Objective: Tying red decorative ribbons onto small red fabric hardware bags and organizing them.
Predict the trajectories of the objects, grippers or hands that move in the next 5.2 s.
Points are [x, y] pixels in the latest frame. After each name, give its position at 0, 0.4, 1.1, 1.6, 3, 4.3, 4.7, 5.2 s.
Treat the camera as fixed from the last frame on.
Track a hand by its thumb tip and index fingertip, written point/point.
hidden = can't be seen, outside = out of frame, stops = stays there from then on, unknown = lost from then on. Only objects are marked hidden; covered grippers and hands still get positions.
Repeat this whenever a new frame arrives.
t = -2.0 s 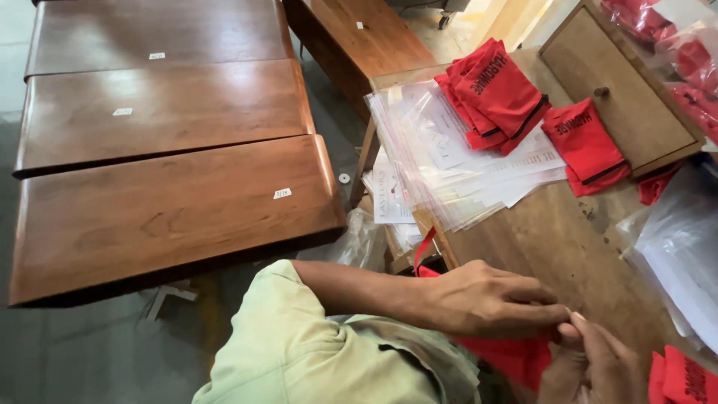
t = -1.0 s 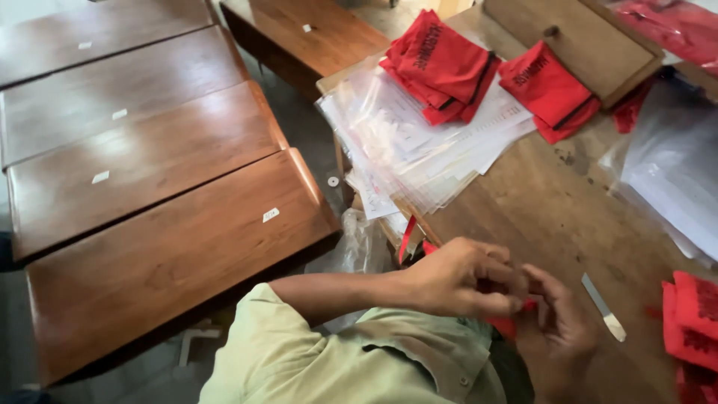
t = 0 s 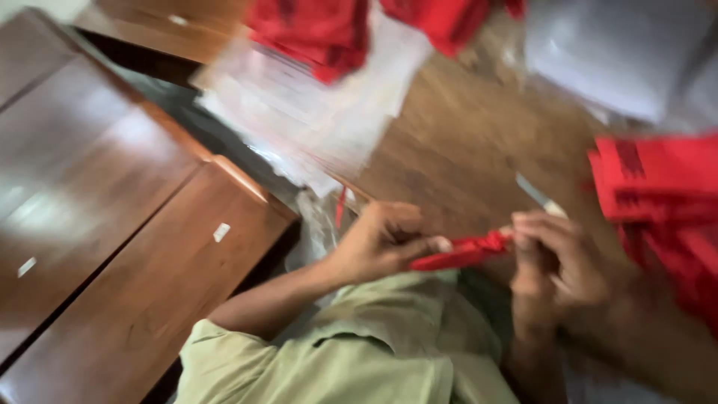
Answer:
red HARDWARE zip bag: [458, 254] [457, 255] [481, 260] [454, 264] [466, 247] hidden hidden hidden
small blade with taped handle: [541, 196] [541, 196] [541, 196] [541, 196] [541, 196] [541, 196] [538, 163] [557, 172]
long red ribbon: [340, 208] [370, 198] [375, 205] [373, 197] [475, 233] [421, 157] [415, 174] [438, 194]
left hand: [445, 249]/[436, 245] [447, 250]/[458, 257] [473, 245]/[484, 247] [459, 247]/[477, 226] [459, 229]/[464, 228] [403, 183]/[404, 178] [398, 194]/[404, 195] [424, 217]/[430, 221]
right hand: [521, 221]/[524, 226] [522, 213]/[522, 219] [495, 225]/[500, 223] [485, 230]/[476, 226] [480, 234]/[492, 232] [506, 111]/[507, 97] [545, 201]/[562, 188] [561, 210]/[584, 198]

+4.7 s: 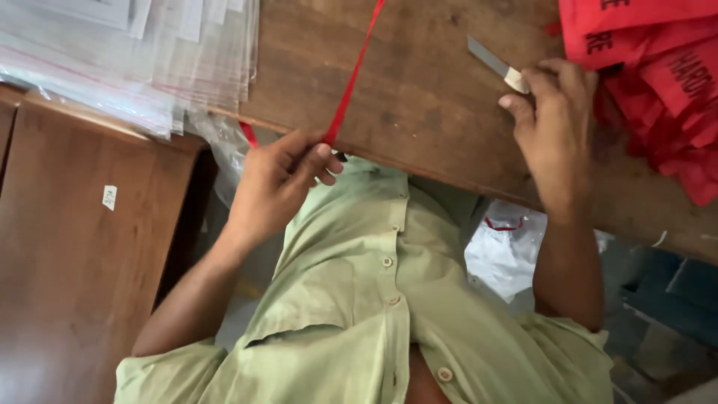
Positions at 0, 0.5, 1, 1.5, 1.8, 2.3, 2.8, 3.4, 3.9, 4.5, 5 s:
small blade with taped handle: [497, 64] [512, 67] [517, 86] [401, 187] [400, 201] [408, 207] [449, 205] [456, 119] stops
long red ribbon: [340, 114] [376, 139] [375, 150] [399, 170] [380, 177] [410, 176] [394, 175] [239, 163] [259, 154] [310, 156] [311, 178]
left hand: [326, 151]/[335, 146] [366, 177]/[375, 175] [364, 187]/[370, 180] [388, 205]/[390, 198] [393, 205]/[380, 164] [394, 215]/[404, 187] [393, 183]/[390, 176] [282, 159]/[257, 116] [289, 150]/[275, 128] [326, 158]/[315, 142] [314, 177]/[312, 164]
right hand: [506, 105]/[524, 84] [523, 108]/[550, 88] [525, 110]/[543, 101] [435, 197]/[430, 184] [431, 209]/[435, 199] [431, 214]/[441, 210] [477, 208]/[479, 213] [408, 58]/outside outside outside outside

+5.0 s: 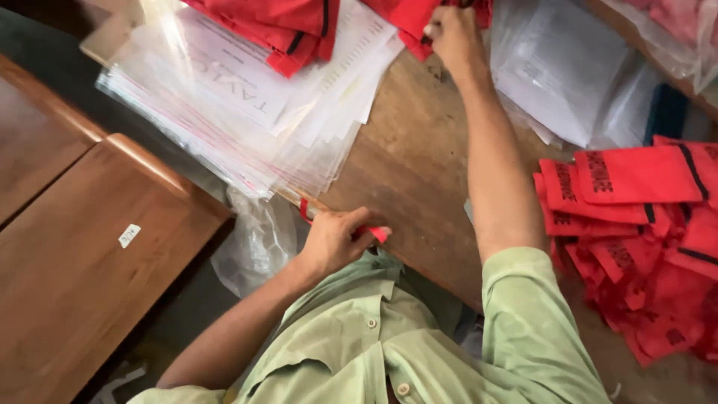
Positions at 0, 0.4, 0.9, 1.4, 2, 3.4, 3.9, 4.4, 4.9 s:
red HARDWARE zip bag: [402, 16] [404, 21] [440, 118] [437, 180] [437, 180] [442, 184] [459, 205] [439, 219] [440, 219]
long red ribbon: [377, 233] [376, 233] [377, 236] [444, 275] [464, 282] [479, 296] [486, 290] [468, 299] [467, 299]
left hand: [379, 233]/[381, 223] [379, 237]/[385, 226] [389, 241]/[378, 241] [440, 267]/[436, 301] [459, 274]/[442, 305] [455, 230]/[466, 216] [487, 266]/[477, 237] [450, 295]/[460, 277] [456, 291]/[459, 278]
right hand: [425, 30]/[427, 23] [433, 51]/[433, 47] [468, 170]/[458, 169] [468, 276]/[465, 265] [479, 290]/[464, 282] [489, 285]/[486, 282] [498, 279]/[493, 274] [481, 271]/[475, 267] [482, 272]/[474, 267]

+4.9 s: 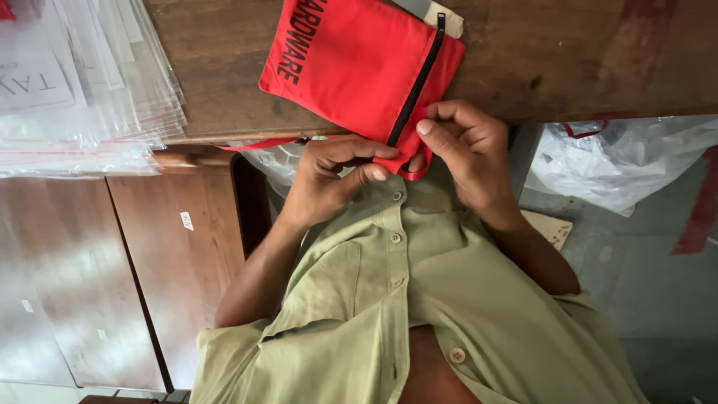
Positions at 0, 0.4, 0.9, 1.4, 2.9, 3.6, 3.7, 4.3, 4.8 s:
red HARDWARE zip bag: [361, 67] [363, 71] [363, 69] [362, 67] [367, 75] [366, 76] [366, 75] [369, 71] [377, 69]
long red ribbon: [416, 173] [417, 176] [417, 175] [414, 176] [417, 204] [413, 208] [409, 209] [406, 204] [414, 206]
left hand: [388, 176]/[393, 154] [389, 176]/[394, 156] [388, 179]/[392, 155] [384, 170]/[389, 158] [382, 176]/[388, 160] [387, 185]/[400, 172] [393, 181]/[397, 171] [395, 181]/[393, 165] [387, 178]/[383, 150]
right hand: [426, 127]/[420, 120] [426, 128]/[417, 125] [427, 127]/[418, 124] [429, 132]/[422, 128] [427, 183]/[424, 193] [413, 179]/[404, 181] [408, 180]/[397, 170] [423, 180]/[421, 175] [416, 176]/[414, 172]

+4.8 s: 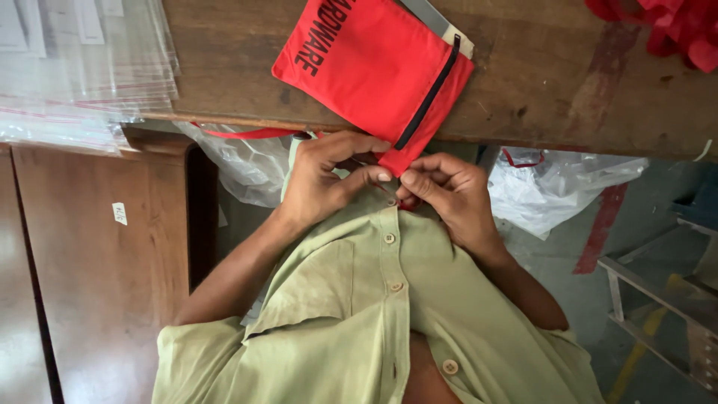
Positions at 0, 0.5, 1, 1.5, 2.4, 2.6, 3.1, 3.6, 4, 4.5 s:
red HARDWARE zip bag: [374, 70] [372, 57] [356, 39] [372, 29] [382, 299] [299, 317] [332, 197] [332, 176] [332, 182] [307, 159]
long red ribbon: [406, 204] [387, 189] [386, 173] [353, 128] [112, 271] [111, 238] [128, 208] hidden hidden hidden
left hand: [385, 174]/[383, 146] [365, 149]/[364, 138] [379, 172]/[374, 149] [342, 148]/[360, 142] [385, 300]/[381, 269] [345, 212]/[339, 195] [318, 159]/[328, 115] [286, 107]/[294, 76] [276, 123]/[303, 110] [319, 121]/[306, 117]
right hand: [410, 175]/[406, 172] [410, 166]/[428, 146] [386, 134]/[377, 122] [399, 82]/[410, 63] [385, 203]/[375, 234] [371, 137]/[336, 163] [350, 60]/[340, 80] [326, 80]/[339, 72] [325, 72]/[322, 109] [322, 163]/[314, 135]

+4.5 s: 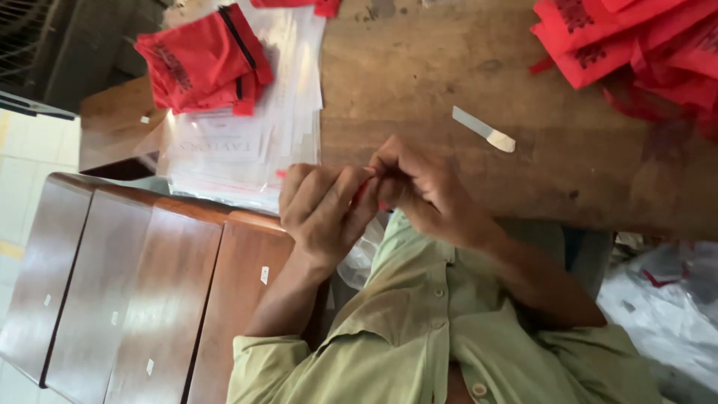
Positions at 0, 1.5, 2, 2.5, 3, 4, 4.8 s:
red HARDWARE zip bag: [366, 195] [417, 205] [383, 188] [401, 207] [403, 214] [407, 206] [399, 209]
long red ribbon: hidden [430, 165] [396, 165] [313, 196] hidden hidden [403, 176]
left hand: [375, 177]/[362, 170] [391, 198]/[392, 184] [382, 175]/[397, 170] [396, 189]/[396, 171] [385, 180]/[391, 161] [389, 173]/[381, 167] [384, 180]/[397, 184]
right hand: [374, 198]/[372, 185] [444, 148]/[453, 154] [402, 205]/[395, 200] [405, 176]/[394, 168] [404, 157]/[403, 158] [404, 184]/[398, 175] [407, 182]/[405, 173]

